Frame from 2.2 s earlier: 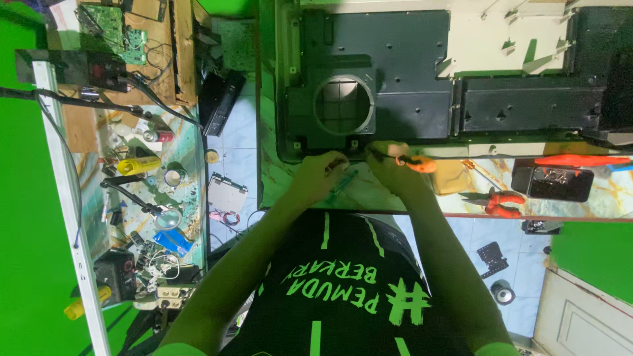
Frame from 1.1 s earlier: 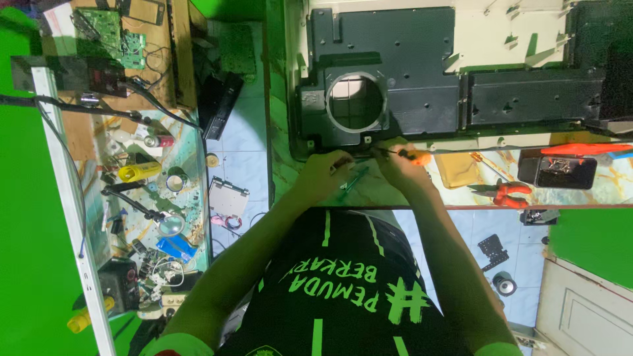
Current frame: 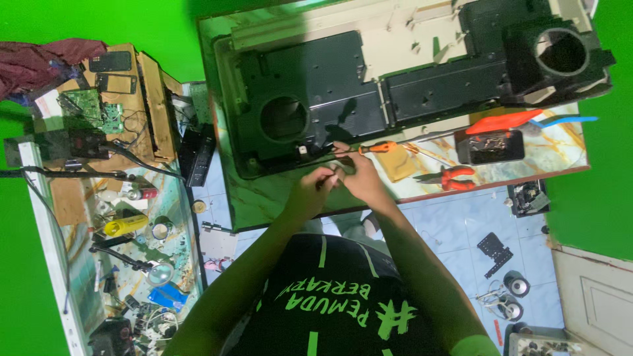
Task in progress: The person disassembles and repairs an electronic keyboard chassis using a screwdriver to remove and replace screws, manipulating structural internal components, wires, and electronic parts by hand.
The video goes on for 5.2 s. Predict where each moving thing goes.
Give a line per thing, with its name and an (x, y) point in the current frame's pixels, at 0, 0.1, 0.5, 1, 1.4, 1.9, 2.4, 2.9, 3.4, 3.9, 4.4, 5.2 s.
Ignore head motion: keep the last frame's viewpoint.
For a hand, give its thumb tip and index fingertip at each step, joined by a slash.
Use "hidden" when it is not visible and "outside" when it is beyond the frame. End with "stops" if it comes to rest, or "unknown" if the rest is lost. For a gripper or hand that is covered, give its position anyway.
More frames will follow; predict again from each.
orange and black screwdriver: (362, 149) (372, 150) (416, 149) (497, 145) (521, 134) (560, 125) (536, 150) (437, 175) (399, 156) (363, 136) (358, 148) (330, 136)
left hand: (335, 179)/(335, 177) (345, 178)/(344, 175) (386, 177)/(382, 171) (450, 162)/(450, 160) (477, 157)/(476, 146) (507, 155)/(496, 150) (452, 189)/(462, 168) (350, 197)/(349, 181) (299, 177)/(295, 169) (316, 167)/(305, 147) (313, 169)/(308, 159) (301, 171)/(301, 155)
right hand: (337, 169)/(337, 149) (341, 165)/(341, 155) (398, 139)/(384, 140) (472, 155)/(466, 152) (499, 159)/(498, 154) (553, 137)/(545, 155) (484, 169)/(471, 169) (369, 193)/(361, 184) (343, 159)/(340, 155) (325, 152)/(322, 148) (326, 155)/(326, 149) (317, 153)/(318, 150)

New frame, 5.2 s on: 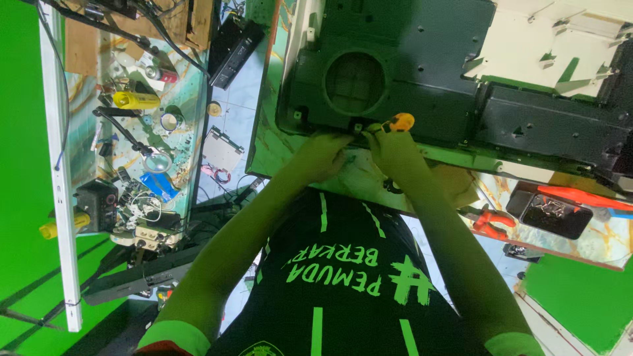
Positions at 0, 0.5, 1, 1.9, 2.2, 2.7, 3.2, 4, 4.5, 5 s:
orange and black screwdriver: (392, 126) (399, 135) (393, 135) (394, 140) (400, 140) (395, 144) (402, 143) (397, 144) (382, 142) (377, 130)
left hand: (343, 154)/(352, 136) (403, 155)/(412, 114) (389, 147)/(397, 119) (383, 149)/(390, 131) (390, 148)/(395, 125) (390, 152)/(397, 136) (390, 153)/(395, 134) (384, 154)/(387, 134) (385, 150)/(394, 134) (387, 141)/(390, 130)
right hand: (368, 138)/(370, 134) (371, 142)/(369, 135) (399, 151)/(406, 125) (392, 147)/(391, 122) (393, 142)/(402, 111) (385, 163)/(403, 123) (392, 154)/(399, 125) (385, 145)/(388, 117) (390, 152)/(379, 131) (385, 142)/(394, 135)

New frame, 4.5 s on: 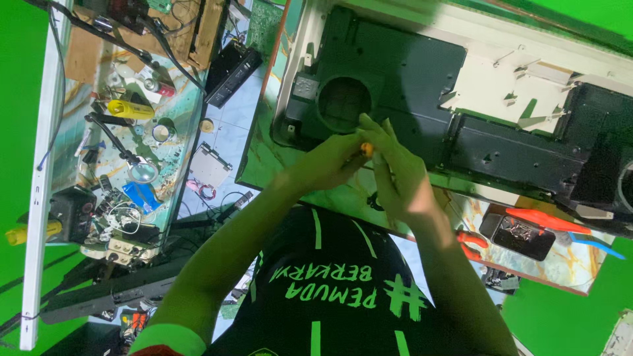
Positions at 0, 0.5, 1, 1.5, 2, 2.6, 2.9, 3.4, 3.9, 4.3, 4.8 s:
orange and black screwdriver: (366, 149) (362, 139) (379, 146) (381, 143) (384, 143) (394, 150) (403, 148) (403, 143) (403, 149) (420, 156) (432, 163)
left hand: (369, 159)/(376, 145) (371, 151)/(373, 142) (369, 161)/(377, 138) (366, 161)/(377, 136) (380, 159)/(380, 138) (352, 146)/(355, 128) (336, 141)/(340, 132) (329, 142)/(336, 137) (331, 140)/(338, 137) (337, 150)/(341, 136) (341, 156)/(343, 147)
right hand: (373, 156)/(364, 137) (369, 148)/(377, 141) (370, 151)/(380, 134) (367, 168)/(394, 126) (368, 167)/(371, 160) (366, 161)/(369, 159) (372, 158)/(372, 147) (370, 150)/(372, 146) (371, 152)/(372, 148) (378, 160)/(379, 151) (376, 159)/(374, 155)

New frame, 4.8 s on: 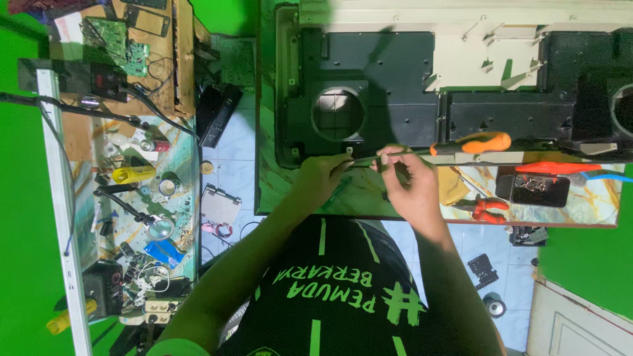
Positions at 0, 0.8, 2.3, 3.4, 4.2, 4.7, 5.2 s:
orange and black screwdriver: (437, 149) (415, 139) (625, 193) (399, 181) (381, 172) (373, 167) (363, 157)
left hand: (350, 165)/(349, 156) (394, 187)/(397, 192) (532, 229)/(535, 213) (338, 185)/(341, 161) (326, 160)/(337, 143) (359, 171)/(368, 160) (348, 164)/(347, 161)
right hand: (385, 160)/(382, 157) (405, 203)/(408, 190) (573, 211)/(548, 207) (355, 170)/(358, 165) (349, 161)/(351, 156) (355, 168)/(352, 160) (360, 164)/(371, 145)

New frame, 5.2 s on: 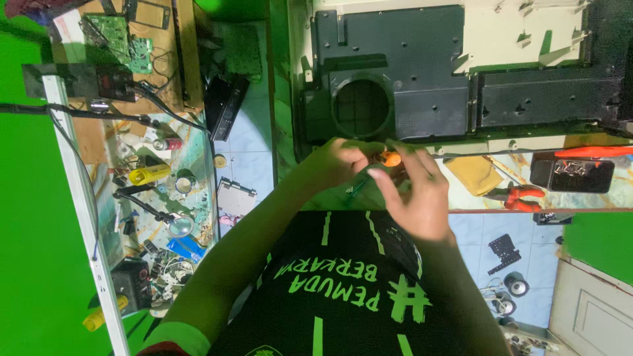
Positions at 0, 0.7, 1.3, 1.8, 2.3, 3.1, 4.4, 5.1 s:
orange and black screwdriver: (389, 158) (381, 170) (390, 167) (391, 157) (391, 146) (382, 151) (389, 152) (396, 155)
left hand: (370, 164)/(370, 161) (380, 177)/(385, 164) (387, 175)/(390, 171) (385, 173)/(393, 155) (381, 169)/(388, 151) (378, 166)/(386, 147) (377, 166)/(383, 162) (378, 165)/(382, 157)
right hand: (386, 169)/(398, 148) (379, 181)/(381, 137) (384, 172)/(383, 140) (388, 172)/(383, 134) (379, 145)/(384, 123) (377, 160)/(393, 137) (386, 171)/(390, 129) (383, 163)/(392, 153)

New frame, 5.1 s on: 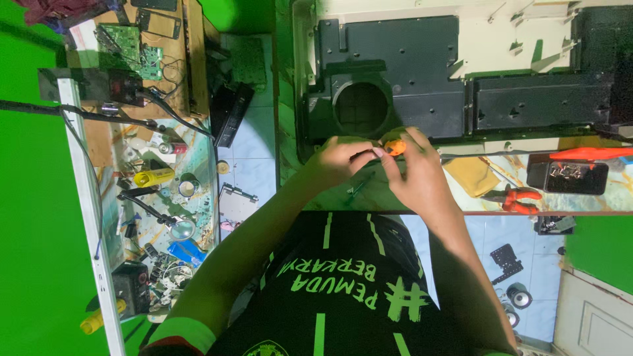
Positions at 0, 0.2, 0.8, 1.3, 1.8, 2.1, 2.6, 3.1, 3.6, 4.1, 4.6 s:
orange and black screwdriver: (393, 147) (402, 150) (422, 156) (405, 136) (364, 160) (345, 156) (434, 136) (623, 147) outside (484, 187) (402, 171)
left hand: (376, 159)/(380, 151) (373, 167)/(375, 144) (358, 165)/(358, 159) (347, 174)/(347, 163) (333, 185)/(339, 176) (340, 176)/(342, 171) (427, 160)/(421, 172) (575, 193)/(570, 190) (561, 223)/(560, 209) (392, 206)/(388, 191) (314, 181)/(312, 168)
right hand: (381, 153)/(389, 143) (390, 155)/(398, 147) (405, 160)/(414, 152) (372, 162)/(370, 157) (354, 188)/(352, 177) (359, 178)/(354, 168) (427, 171)/(427, 172) (602, 190)/(603, 189) (611, 188)/(583, 193) (427, 201)/(432, 203) (359, 177)/(357, 166)

